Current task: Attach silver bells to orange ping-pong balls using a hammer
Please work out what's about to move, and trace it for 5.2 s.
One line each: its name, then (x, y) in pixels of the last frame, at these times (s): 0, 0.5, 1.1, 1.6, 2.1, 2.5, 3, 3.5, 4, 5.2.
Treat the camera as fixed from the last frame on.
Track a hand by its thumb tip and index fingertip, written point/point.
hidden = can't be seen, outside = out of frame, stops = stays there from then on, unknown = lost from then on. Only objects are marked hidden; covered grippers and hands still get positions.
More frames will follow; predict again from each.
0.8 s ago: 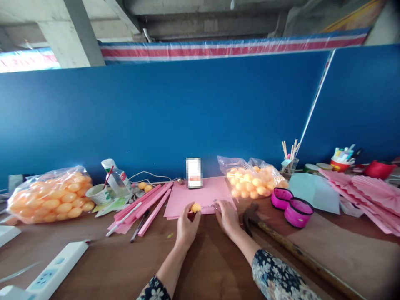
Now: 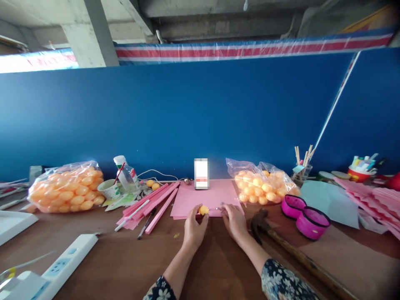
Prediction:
orange ping-pong ball: (204, 210) (204, 211) (205, 210) (204, 211) (203, 209) (205, 210) (205, 210) (205, 211) (211, 217) (211, 218)
round silver bell: hidden hidden hidden hidden hidden (202, 212) (202, 211) (201, 210) (209, 212) (211, 213)
left hand: (207, 214)/(202, 205) (206, 215)/(202, 205) (206, 216)/(203, 205) (207, 214)/(201, 204) (205, 211)/(202, 204) (208, 216)/(203, 205) (208, 213)/(202, 207) (210, 213)/(203, 203) (215, 220)/(210, 207) (214, 221)/(210, 206)
right hand: (225, 212)/(221, 209) (223, 211)/(220, 209) (226, 209)/(223, 209) (226, 207)/(224, 209) (225, 207)/(224, 208) (226, 209)/(224, 208) (226, 209)/(224, 208) (227, 208)/(224, 207) (219, 212)/(217, 213) (216, 215)/(214, 216)

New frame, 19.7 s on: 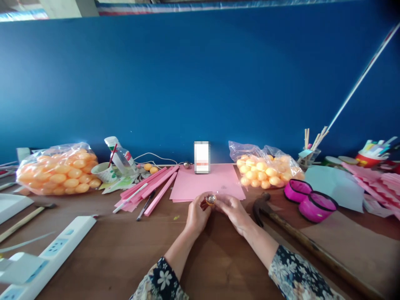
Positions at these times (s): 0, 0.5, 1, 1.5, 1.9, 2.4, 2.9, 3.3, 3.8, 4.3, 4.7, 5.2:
left hand: (210, 209)/(212, 195) (210, 210)/(213, 195) (210, 209)/(212, 194) (210, 209)/(212, 195) (210, 209)/(212, 195) (211, 208)/(213, 194) (212, 208)/(213, 194) (214, 207)/(213, 194) (216, 204)/(214, 194) (214, 199)/(213, 193) (216, 202)/(214, 192) (216, 203)/(215, 194)

